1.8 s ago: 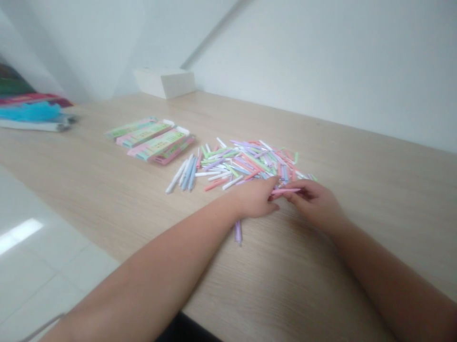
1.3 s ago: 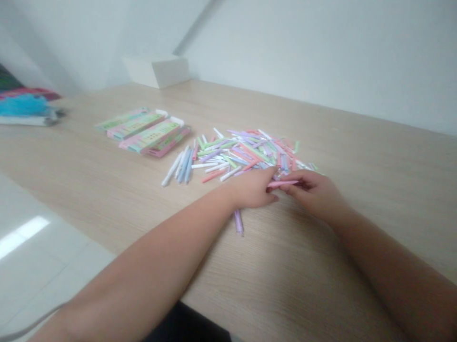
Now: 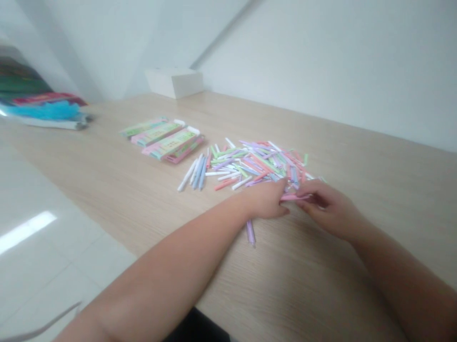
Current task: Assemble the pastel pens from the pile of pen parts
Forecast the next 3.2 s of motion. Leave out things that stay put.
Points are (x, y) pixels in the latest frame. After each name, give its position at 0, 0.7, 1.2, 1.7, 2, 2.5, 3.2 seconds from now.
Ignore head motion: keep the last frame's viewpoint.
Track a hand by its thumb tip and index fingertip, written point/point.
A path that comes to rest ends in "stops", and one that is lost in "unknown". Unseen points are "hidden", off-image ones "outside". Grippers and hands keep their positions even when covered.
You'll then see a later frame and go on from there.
pink pen: (291, 198) (295, 199) (284, 174) (280, 175) (276, 174) (275, 182) (270, 185)
left hand: (288, 211)/(288, 190) (287, 209)/(291, 184) (268, 156)/(287, 164) (268, 155)/(277, 163) (258, 152)/(270, 161) (263, 155)/(268, 166) (264, 156)/(268, 173)
right hand: (296, 202)/(295, 194) (295, 200)/(288, 199) (305, 182)/(305, 189) (296, 189)/(292, 191) (302, 191)/(289, 187) (289, 203)/(280, 190) (279, 211)/(271, 193)

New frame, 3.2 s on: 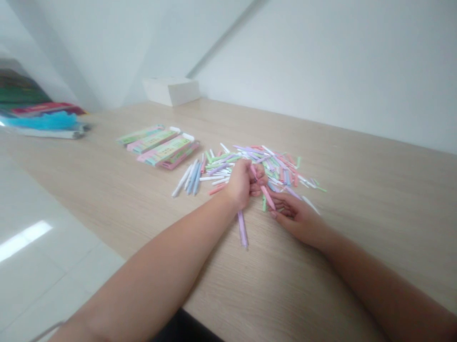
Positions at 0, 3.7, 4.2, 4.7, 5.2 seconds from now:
pink pen: (264, 188) (182, 178) stops
right hand: (271, 213)/(264, 196) (208, 153)/(211, 150) (212, 134)/(216, 136) (230, 132)/(227, 132) (332, 174)/(343, 172)

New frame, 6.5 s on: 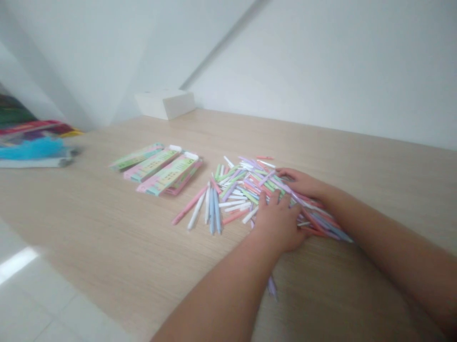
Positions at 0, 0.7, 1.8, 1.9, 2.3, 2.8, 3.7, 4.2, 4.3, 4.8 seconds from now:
teal pen part: hidden hidden (336, 203) (358, 236) (364, 276) (375, 287) (389, 300) (401, 301) (413, 294) (391, 248)
left hand: (317, 230)/(302, 207) (307, 222)/(297, 207) (305, 222)/(297, 208) (305, 222)/(298, 208) (306, 224)/(298, 210) (303, 223)/(297, 209) (344, 284)/(325, 267) (338, 269)/(327, 257) (341, 276)/(328, 256) (352, 280)/(343, 277)
right hand: (281, 182)/(276, 177) (284, 176)/(287, 178) (321, 198)/(320, 199) (335, 226)/(332, 225) (339, 264)/(333, 258) (341, 270)/(336, 263) (356, 286)/(332, 267) (351, 272)/(331, 256) (359, 263)/(342, 252) (362, 234)/(356, 234)

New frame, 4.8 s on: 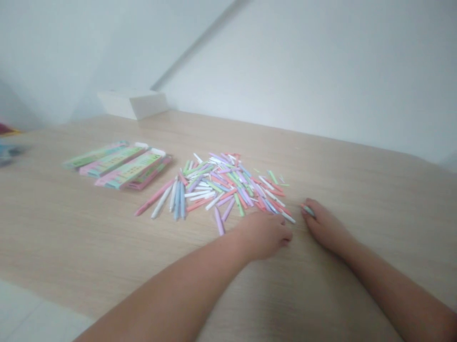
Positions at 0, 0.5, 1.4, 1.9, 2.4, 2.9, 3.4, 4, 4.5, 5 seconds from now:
teal pen part: (309, 211) (277, 185) (282, 192) stops
thin pen refill: hidden hidden (280, 187) (280, 188) (283, 190) (267, 191) stops
left hand: (289, 242)/(285, 242) (283, 233)/(285, 234) (272, 210)/(276, 209) (272, 207)/(274, 208) (273, 209)/(276, 210) (261, 190)/(266, 188) stops
right hand: (304, 210)/(301, 211) (278, 189)/(273, 181) (285, 188)/(278, 186) (286, 189)/(280, 191) (288, 192)/(285, 194) (271, 191)/(269, 191) stops

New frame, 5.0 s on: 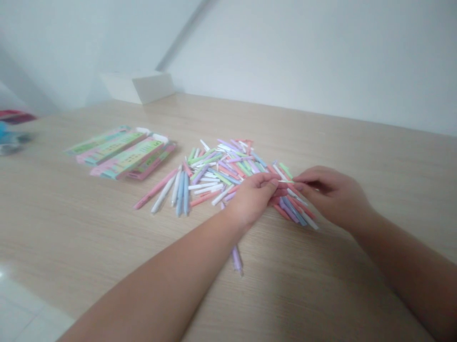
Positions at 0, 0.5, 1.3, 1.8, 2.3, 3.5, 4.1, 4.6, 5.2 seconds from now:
thin pen refill: (286, 181) (287, 185) (288, 191) (286, 180) (281, 177) hidden hidden hidden hidden
green pen barrel: hidden hidden (285, 168) (288, 171) (291, 173) (290, 201) (291, 202) (299, 207) (300, 202)
left hand: (279, 181)/(281, 180) (285, 183)/(286, 181) (290, 193)/(285, 192) (281, 180)/(279, 177) (280, 180)/(283, 173) (285, 173)/(277, 177) (291, 178)/(290, 184) (305, 203)/(308, 187) (297, 208)/(312, 200)
right hand: (295, 185)/(293, 185) (288, 188)/(296, 186) (292, 181)/(285, 179) (294, 179)/(293, 181) (293, 180)/(286, 178) (297, 210)/(290, 208) (297, 208)/(290, 210) (299, 208)/(293, 205) (328, 194)/(324, 183)

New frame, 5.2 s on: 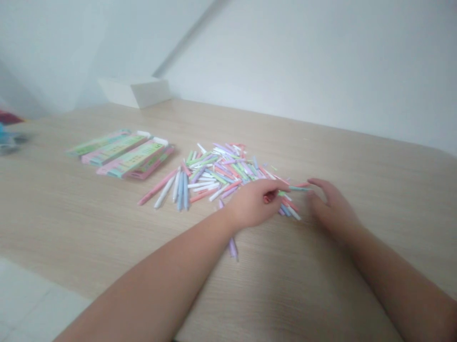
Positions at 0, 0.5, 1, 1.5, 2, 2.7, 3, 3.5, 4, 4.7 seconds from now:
green pen barrel: (283, 195) hidden hidden hidden hidden hidden hidden hidden (279, 222) (267, 226)
green pen cap: hidden hidden hidden hidden (248, 167) (251, 168) (274, 162) (280, 188) stops
thin pen refill: hidden hidden hidden (263, 191) (263, 191) (263, 191) (263, 191) (263, 191) (266, 193) (271, 196)
left hand: (282, 201)/(294, 193) (281, 227)/(286, 231) (284, 223)/(287, 228) (285, 222)/(288, 227) (286, 220)/(286, 226) (287, 219)/(289, 224) (288, 221)/(289, 225) (287, 229)/(287, 232) (292, 231)/(287, 226) (277, 186)/(276, 183)

